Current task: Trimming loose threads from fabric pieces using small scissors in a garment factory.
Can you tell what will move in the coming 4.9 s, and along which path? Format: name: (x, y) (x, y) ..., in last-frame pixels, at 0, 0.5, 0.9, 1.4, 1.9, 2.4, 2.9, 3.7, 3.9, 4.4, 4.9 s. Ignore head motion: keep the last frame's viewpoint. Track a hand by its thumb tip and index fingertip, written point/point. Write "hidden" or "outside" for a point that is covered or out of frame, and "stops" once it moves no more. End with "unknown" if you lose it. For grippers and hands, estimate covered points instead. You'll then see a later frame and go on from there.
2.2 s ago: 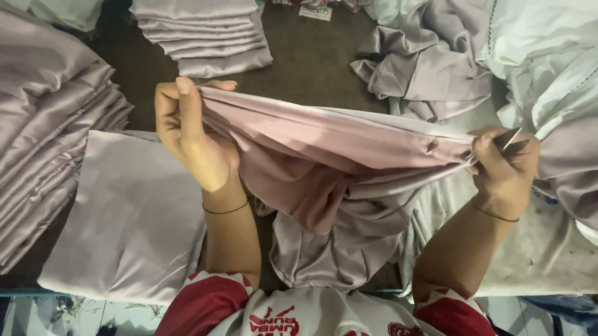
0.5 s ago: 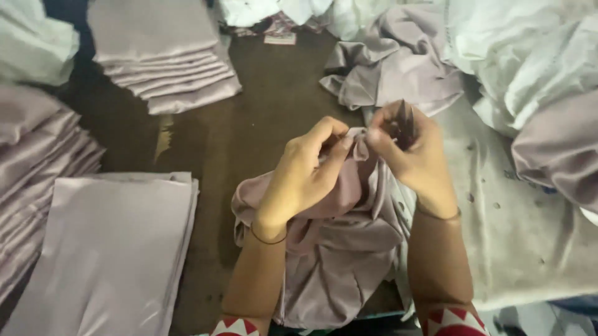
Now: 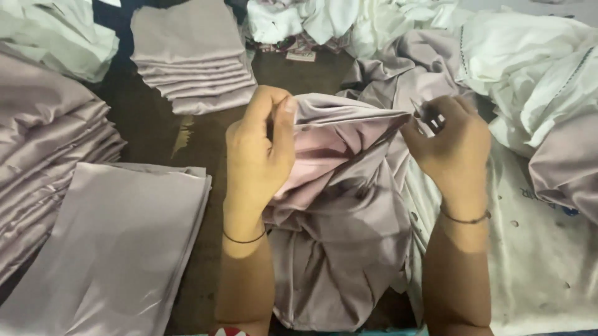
mauve satin garment with pink lining: (338, 196) (336, 221) (334, 214) (346, 203) (361, 218) (358, 218) (351, 233) (350, 227) (355, 230) (361, 245) (358, 248)
small thread snips: (427, 118) (421, 123) (373, 142) (486, 120) (519, 123) (473, 120) (420, 152) (417, 123) (427, 133) (407, 159) (404, 159)
left hand: (287, 105)/(286, 115) (309, 134)/(311, 122) (305, 109)/(298, 115) (277, 101)/(279, 105) (319, 114)/(328, 102) (358, 133)/(358, 131) (350, 122)/(356, 115) (353, 126)/(344, 95) (356, 127)/(349, 104) (369, 147)/(364, 113) (370, 152)/(368, 113)
right hand: (414, 121)/(424, 117) (408, 117)/(416, 124) (351, 145)/(367, 133) (445, 122)/(444, 118) (473, 129)/(466, 120) (434, 125)/(436, 123) (408, 158)/(416, 112) (385, 129)/(389, 118) (421, 137)/(428, 84) (388, 167)/(406, 148) (396, 167)/(407, 156)

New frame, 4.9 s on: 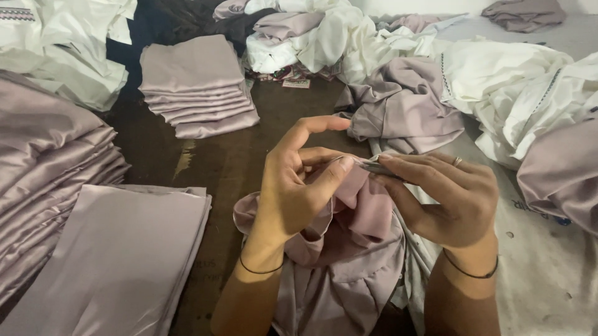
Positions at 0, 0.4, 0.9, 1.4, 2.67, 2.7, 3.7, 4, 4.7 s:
mauve satin garment with pink lining: (344, 252) (343, 253) (341, 245) (335, 243) (326, 231) (326, 232) (333, 231) (332, 231) (334, 250)
small thread snips: (383, 169) (387, 169) (403, 171) (418, 173) (429, 142) (433, 142) (447, 135) (444, 140) (397, 182)
left hand: (350, 162)/(347, 128) (351, 162)/(349, 132) (340, 152)/(336, 127) (343, 147)/(339, 126) (294, 123)/(290, 117) (306, 127)/(300, 121) (334, 142)/(333, 147) (333, 139)/(325, 149) (338, 166)/(336, 172)
right hand: (377, 176)/(385, 165) (380, 175)/(389, 166) (466, 164)/(469, 143) (379, 191)/(377, 164) (407, 164)/(407, 159) (410, 161)/(412, 158) (422, 153)/(415, 145) (423, 127)/(425, 94) (380, 189)/(387, 164)

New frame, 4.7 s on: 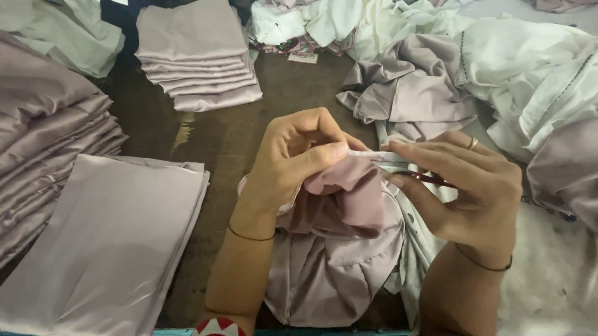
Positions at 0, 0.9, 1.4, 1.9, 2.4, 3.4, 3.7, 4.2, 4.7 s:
mauve satin garment with pink lining: (335, 235) (331, 244) (328, 236) (323, 211) (330, 199) (324, 198) (326, 203) stops
small thread snips: (406, 168) (409, 174) (392, 156) (383, 158) (456, 138) (456, 150) (450, 148) (453, 144) (455, 136)
left hand: (345, 147)/(343, 154) (349, 159)/(346, 168) (336, 142)/(335, 152) (254, 100)/(260, 101) (253, 83)/(256, 92) (238, 83)/(242, 93) stops
right hand: (387, 174)/(397, 148) (394, 184)/(404, 156) (366, 185)/(365, 159) (360, 186)/(361, 177) (441, 150)/(440, 154) (434, 162)/(443, 164) (428, 162)/(433, 165) (428, 162)/(433, 160) (426, 152)/(436, 154)

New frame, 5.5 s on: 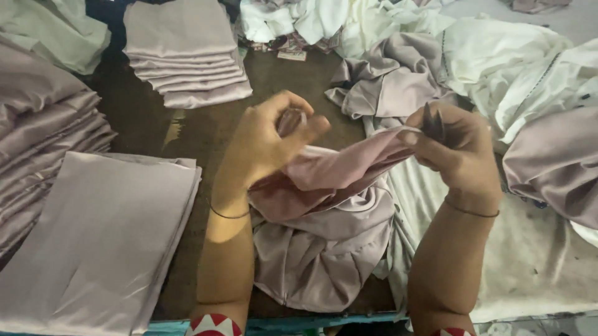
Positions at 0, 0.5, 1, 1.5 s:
mauve satin garment with pink lining: (325, 215) (325, 222) (321, 184) (325, 174)
small thread snips: (433, 126) (375, 137) (394, 115) (451, 111)
left hand: (327, 128)/(313, 123) (344, 135)/(349, 132) (244, 88)/(243, 88) (182, 86)/(181, 103)
right hand: (402, 135)/(407, 139) (344, 158)/(345, 136) (376, 127)/(385, 103) (428, 123)/(438, 117)

